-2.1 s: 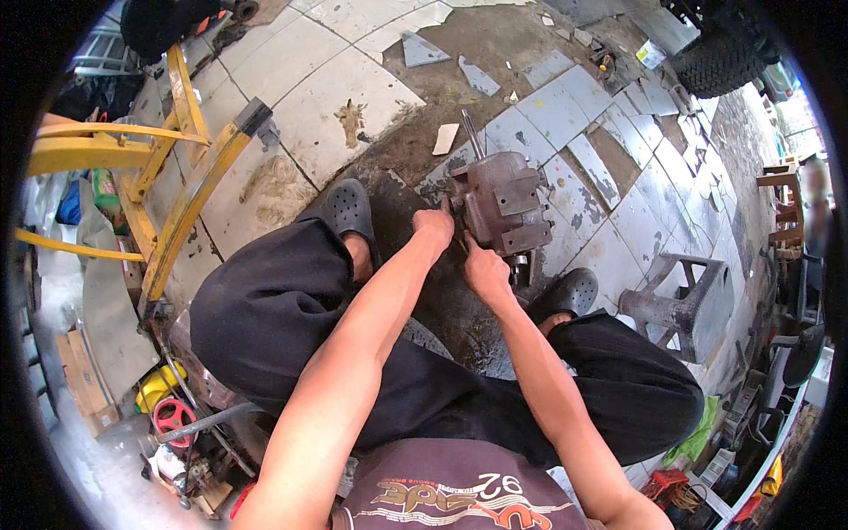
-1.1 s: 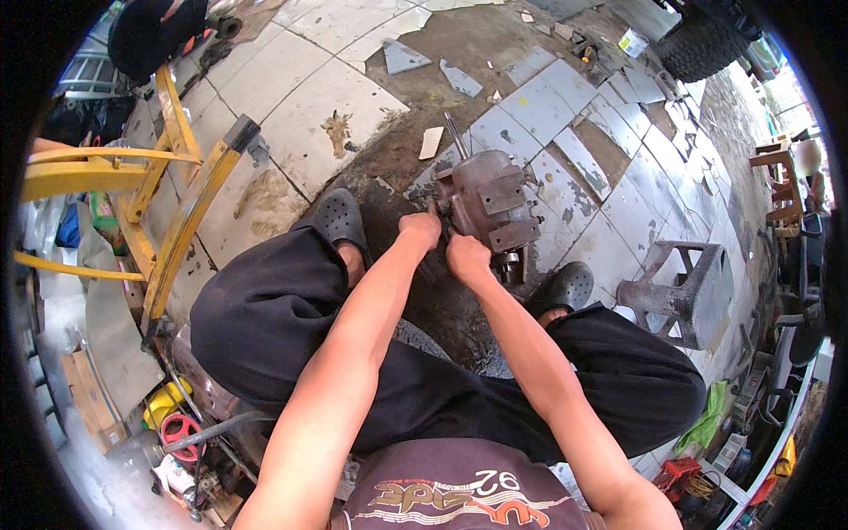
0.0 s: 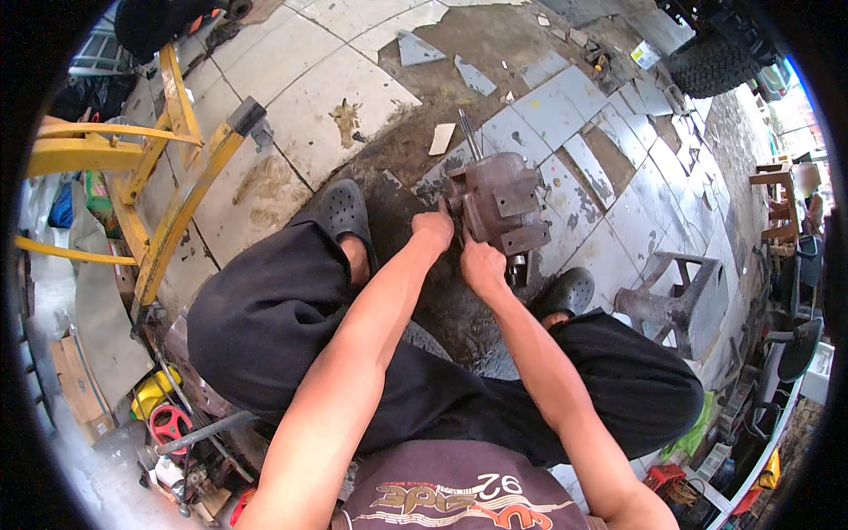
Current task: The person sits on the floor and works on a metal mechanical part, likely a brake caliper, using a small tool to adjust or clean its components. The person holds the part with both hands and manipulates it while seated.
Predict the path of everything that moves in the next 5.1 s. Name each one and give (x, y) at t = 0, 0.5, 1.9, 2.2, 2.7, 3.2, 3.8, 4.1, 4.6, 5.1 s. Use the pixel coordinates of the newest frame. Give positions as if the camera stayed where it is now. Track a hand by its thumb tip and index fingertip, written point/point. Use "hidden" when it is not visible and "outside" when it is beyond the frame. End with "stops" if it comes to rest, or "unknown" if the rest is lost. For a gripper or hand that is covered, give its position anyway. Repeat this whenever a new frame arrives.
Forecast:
small metal wrench: (444, 207) (441, 209) (425, 217) (449, 232) (459, 247) (456, 250) (455, 257) (458, 257) (454, 254) (446, 251)
thin metal hand tool: (462, 237) (458, 239) (454, 257) (467, 242) (485, 255) (491, 258) (488, 260) (491, 261) (485, 259) (466, 258)
left hand: (437, 233)/(436, 196) (436, 235)/(436, 197) (437, 239)/(422, 210) (453, 226)/(448, 246) (465, 250)/(464, 247) (463, 250)/(464, 251) (467, 259)/(461, 259) (469, 262)/(463, 254) (474, 257)/(464, 259) (456, 243)/(453, 254)
right hand: (470, 250)/(468, 241) (467, 252)/(464, 231) (472, 269)/(464, 244) (478, 269)/(475, 234) (484, 265)/(491, 247) (490, 258)/(496, 250) (492, 258)/(494, 258) (496, 258)/(499, 257) (485, 259)/(488, 253) (464, 266)/(469, 260)

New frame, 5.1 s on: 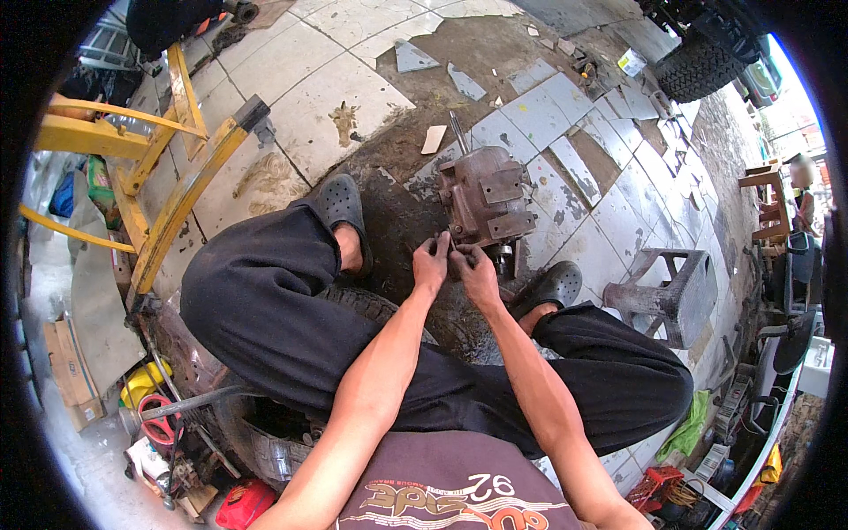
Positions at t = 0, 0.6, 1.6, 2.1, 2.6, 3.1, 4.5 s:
left hand: (448, 233)/(445, 246) (461, 234)/(450, 255) (462, 241)/(460, 239) (456, 240)/(454, 240) (458, 237)/(455, 241) (451, 234)/(443, 242) (455, 204)/(452, 229)
right hand: (455, 255)/(460, 250) (453, 265)/(453, 260) (471, 251)/(469, 254) (465, 251)/(470, 254) (470, 260)/(468, 272) (458, 262)/(458, 265) (459, 259)/(461, 242)

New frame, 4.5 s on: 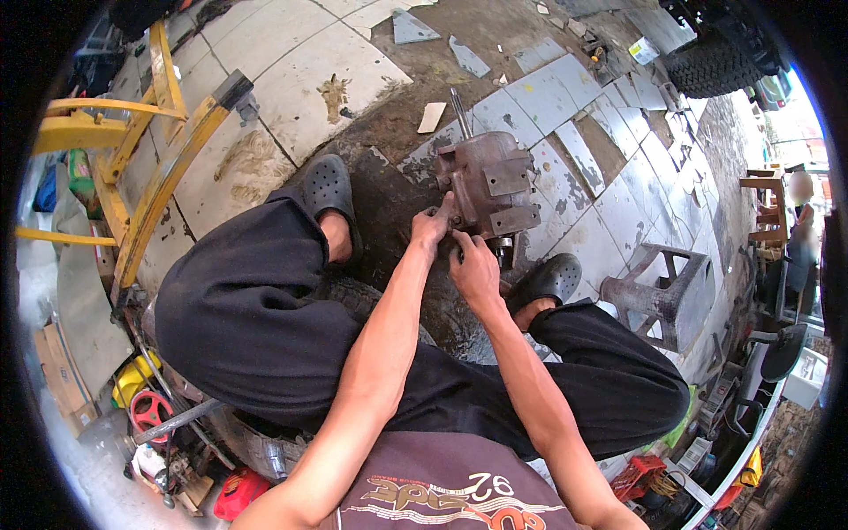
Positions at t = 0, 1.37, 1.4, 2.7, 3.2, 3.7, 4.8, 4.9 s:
small metal wrench: (439, 215) (433, 221) (434, 221) (424, 228) (424, 229) (423, 225) (425, 228) (430, 228)
thin metal hand tool: (454, 235) (454, 226) (455, 225) (446, 224) (444, 223) (439, 223) (445, 223) (451, 221)
left hand: (452, 191)/(448, 216) (445, 217)/(437, 215) (446, 217)/(438, 214) (439, 219)/(429, 225) (443, 218)/(434, 225) (441, 218)/(431, 221) (443, 219)/(429, 231) (444, 217)/(431, 229)
right hand: (456, 252)/(459, 234) (460, 244)/(462, 216) (460, 241)/(462, 213) (454, 233)/(454, 215) (447, 224)/(453, 232) (449, 223)/(453, 227) (455, 238)/(456, 207) (456, 236)/(457, 207)

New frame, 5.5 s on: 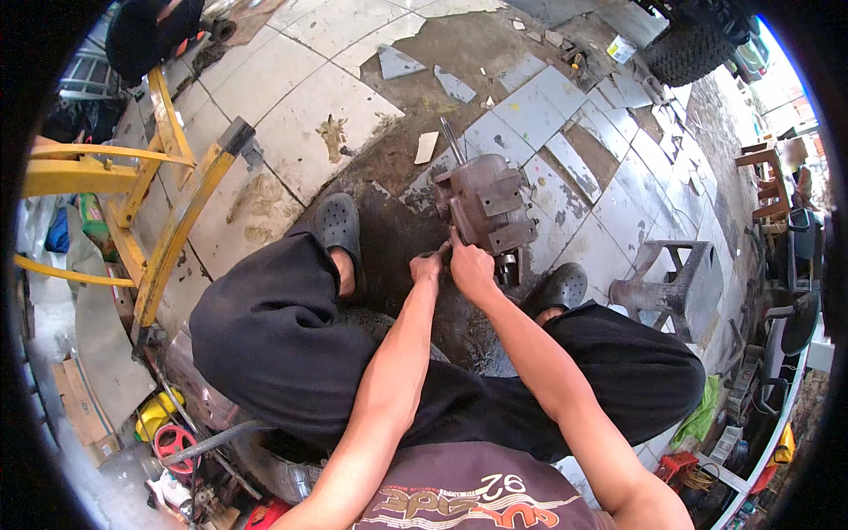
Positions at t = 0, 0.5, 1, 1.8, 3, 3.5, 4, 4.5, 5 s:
small metal wrench: (435, 254) (433, 257) (437, 242) (453, 240) (449, 246) (454, 241) stops
thin metal hand tool: (450, 242) (471, 262) hidden hidden hidden hidden hidden hidden hidden
left hand: (449, 243)/(439, 260) (437, 248)/(433, 264) (444, 244)/(434, 242) (462, 248)/(452, 234) (456, 252)/(450, 237) (461, 250)/(452, 241) (463, 247)/(456, 241) stops
right hand: (461, 258)/(460, 226) (479, 279)/(486, 262) (490, 232)/(499, 226) (505, 205)/(522, 198) stops

